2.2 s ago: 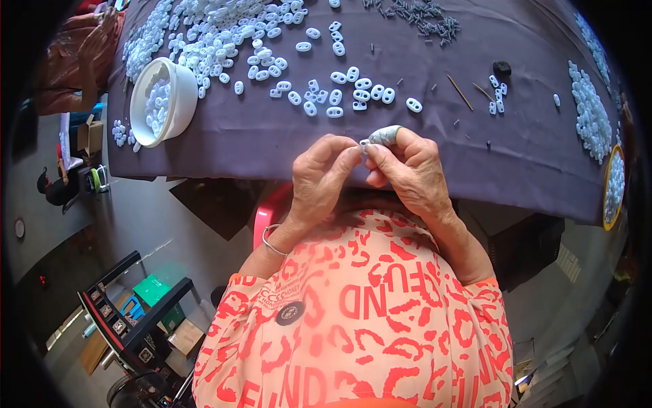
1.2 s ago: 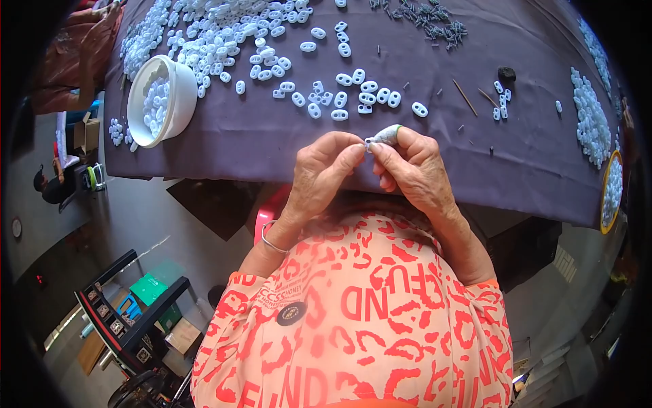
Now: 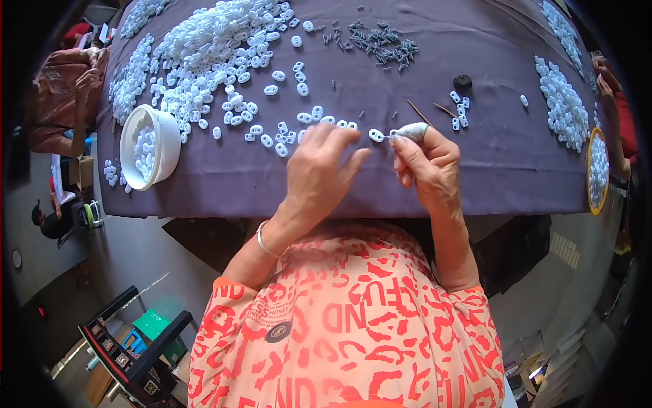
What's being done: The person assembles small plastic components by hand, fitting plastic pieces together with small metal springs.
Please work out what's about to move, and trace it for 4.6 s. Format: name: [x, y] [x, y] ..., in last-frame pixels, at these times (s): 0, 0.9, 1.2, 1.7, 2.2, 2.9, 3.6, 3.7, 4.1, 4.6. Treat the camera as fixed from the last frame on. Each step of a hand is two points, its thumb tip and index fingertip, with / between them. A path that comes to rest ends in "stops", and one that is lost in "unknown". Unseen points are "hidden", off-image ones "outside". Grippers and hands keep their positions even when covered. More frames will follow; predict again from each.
small white plastic plunger insert: [393, 136] [355, 166] [352, 168] [347, 174] [345, 175] [345, 177] [342, 170] [340, 169] [341, 174] [343, 177]
small metal spring: [387, 137] [346, 169] [346, 172] hidden hidden hidden hidden hidden hidden hidden
white oval two-hole plastic shell: [376, 135] [333, 171] [336, 175] [339, 179] [337, 179] [338, 179] [336, 174] [335, 173] [337, 175] [339, 181]
left hand: [363, 153]/[351, 139] [326, 171]/[330, 162] [327, 174]/[332, 166] [332, 178]/[336, 172] [331, 178]/[335, 173] [334, 179]/[337, 174] [334, 175]/[335, 169] [331, 172]/[332, 168] [323, 174]/[327, 171] [331, 179]/[335, 175]
right hand: [397, 138]/[392, 142] [358, 168]/[357, 171] [356, 172]/[356, 173] [351, 178]/[353, 182] [349, 177]/[350, 182] [350, 178]/[349, 186] [347, 172]/[348, 179] [344, 174]/[346, 175] [343, 184]/[348, 173] [349, 177]/[349, 178]

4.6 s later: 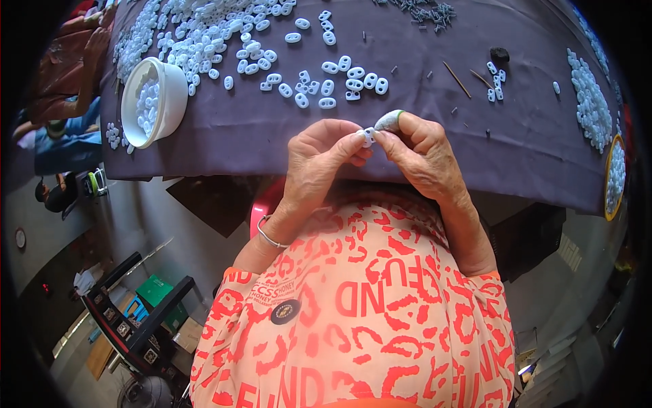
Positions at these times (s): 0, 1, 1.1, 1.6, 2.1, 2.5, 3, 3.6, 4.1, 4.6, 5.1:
small white plastic plunger insert: [371, 135] [368, 132] [367, 132] [366, 129] [369, 140] [368, 140] hidden hidden [367, 138] [387, 123] [380, 123]
white oval two-hole plastic shell: [367, 138] [365, 136] [364, 135] [363, 131] [367, 142] [366, 142] [364, 144] [364, 143] [367, 145] [358, 127] hidden
left hand: [358, 135]/[361, 132] [360, 133]/[359, 129] [359, 133]/[359, 128] [350, 127]/[354, 127] [354, 136]/[362, 141] [355, 137]/[365, 142] [353, 138]/[362, 142] [352, 136]/[360, 139] [355, 137]/[363, 144] [357, 124]/[356, 119] [368, 127]/[366, 128]
right hand: [378, 135]/[377, 137] [373, 130]/[373, 136] [374, 132]/[375, 137] [366, 146]/[375, 130] [368, 150]/[384, 146] [369, 149]/[381, 146] [367, 151]/[379, 150] [368, 147]/[377, 145] [372, 134]/[374, 141] [391, 119]/[391, 129] [385, 124]/[382, 128]

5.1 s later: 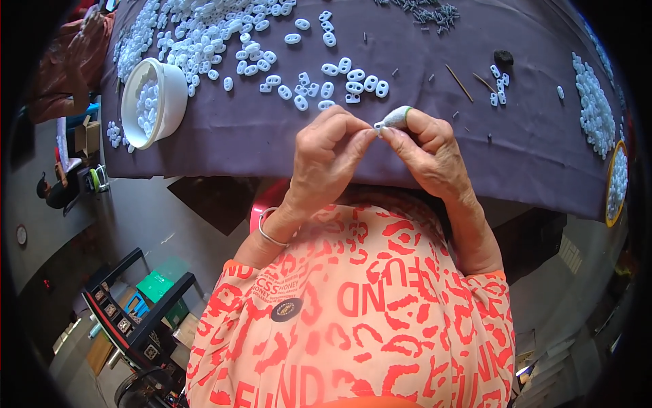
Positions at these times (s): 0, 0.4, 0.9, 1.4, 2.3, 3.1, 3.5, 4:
left hand: [368, 131]/[366, 131] [361, 126]/[368, 135] [362, 127]/[364, 128] [365, 133]/[364, 129] [367, 138]/[354, 129] [352, 133]/[356, 126] [352, 133]/[355, 129] [354, 124]/[353, 118]

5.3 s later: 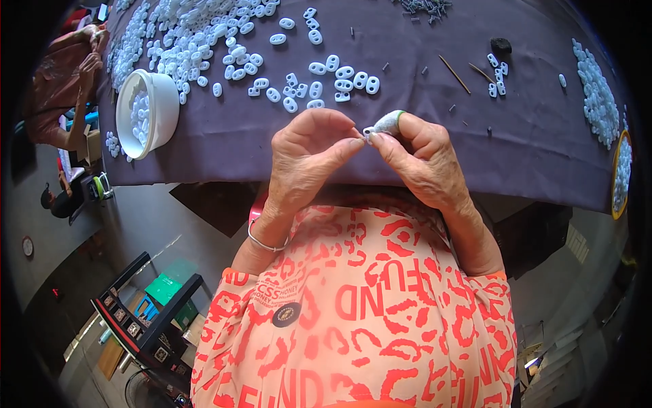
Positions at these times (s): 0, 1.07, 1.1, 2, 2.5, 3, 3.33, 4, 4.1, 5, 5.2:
white oval two-hole plastic shell: [315, 104] [315, 104] [315, 104] [315, 104] [315, 104] [315, 104] [315, 104] [324, 116] [336, 127] [355, 145] [354, 145]
left hand: [359, 141]/[350, 123] [351, 135]/[357, 137] [351, 135]/[357, 137] [330, 118]/[355, 129] [358, 127]/[361, 134] [357, 126]/[360, 135] [305, 109]/[295, 107] [314, 115]/[318, 109] [325, 124]/[330, 120] [344, 143]/[350, 138] [346, 145]/[350, 138]
right hand: [376, 140]/[376, 141] [369, 135]/[369, 142] [369, 135]/[369, 142] [374, 132]/[370, 138] [374, 130]/[372, 136] [373, 128]/[371, 136] [372, 127]/[372, 135] [375, 129]/[376, 139] [378, 134]/[377, 143] [372, 148]/[374, 151] [371, 148]/[374, 151]

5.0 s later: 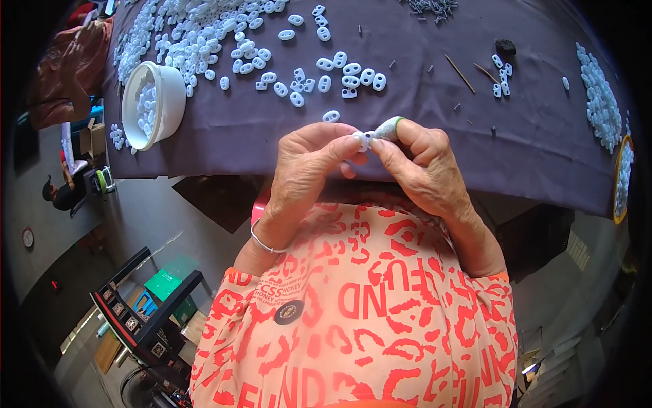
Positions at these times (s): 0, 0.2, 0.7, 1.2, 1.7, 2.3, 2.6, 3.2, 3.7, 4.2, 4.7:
small white plastic plunger insert: [370, 137] [369, 137] [370, 137] [371, 133] [368, 128] [373, 137] [374, 139] hidden hidden [332, 130] hidden
white oval two-hole plastic shell: [361, 141] [360, 141] [362, 140] [365, 136] [364, 129] [371, 139] [372, 141] [371, 141] [370, 140] [330, 129] hidden
left hand: [350, 139]/[356, 134] [352, 140]/[356, 134] [356, 141]/[359, 135] [361, 137]/[363, 133] [348, 127]/[355, 125] [350, 138]/[359, 134] [356, 139]/[366, 140] [359, 138]/[368, 138] [359, 137]/[368, 137] [314, 126]/[322, 127] [129, 117]/[125, 116]
right hand: [377, 144]/[380, 148] [377, 144]/[380, 148] [377, 142]/[379, 148] [376, 139]/[374, 146] [372, 145]/[377, 134] [373, 153]/[389, 144] [375, 152]/[391, 146] [373, 151]/[387, 149] [372, 151]/[384, 150] [367, 146]/[371, 124] [379, 129]/[379, 114]

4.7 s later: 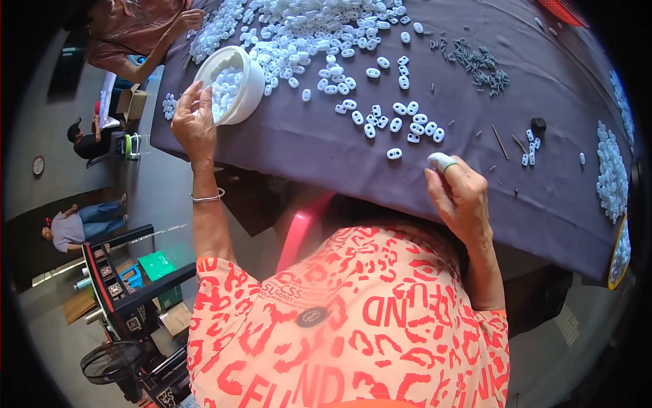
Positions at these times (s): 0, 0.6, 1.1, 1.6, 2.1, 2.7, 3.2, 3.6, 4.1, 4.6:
small white plastic plunger insert: [340, 108] [387, 137] [426, 165] [437, 169] [475, 150] [438, 172] [436, 178] [425, 180] [425, 176] [429, 172]
small metal spring: [451, 123] [451, 123] [451, 123] [451, 123] [446, 142] [438, 169] [436, 175] [426, 176] stops
left hand: [208, 89]/[204, 85] [347, 114]/[338, 109] [421, 163]/[419, 161] [423, 176]/[428, 164] [446, 128]/[442, 117] [430, 175]/[428, 153] [430, 180]/[429, 159] [422, 180]/[423, 164] [417, 180]/[420, 161] [418, 167]/[421, 157]
right hand: [432, 173]/[436, 161] [428, 179]/[432, 172] [440, 169]/[429, 171] [452, 169]/[447, 166] [486, 153]/[481, 150] [450, 175]/[444, 172] [447, 181]/[445, 177] [436, 182]/[434, 182] [434, 178]/[428, 173] [437, 175]/[432, 176]

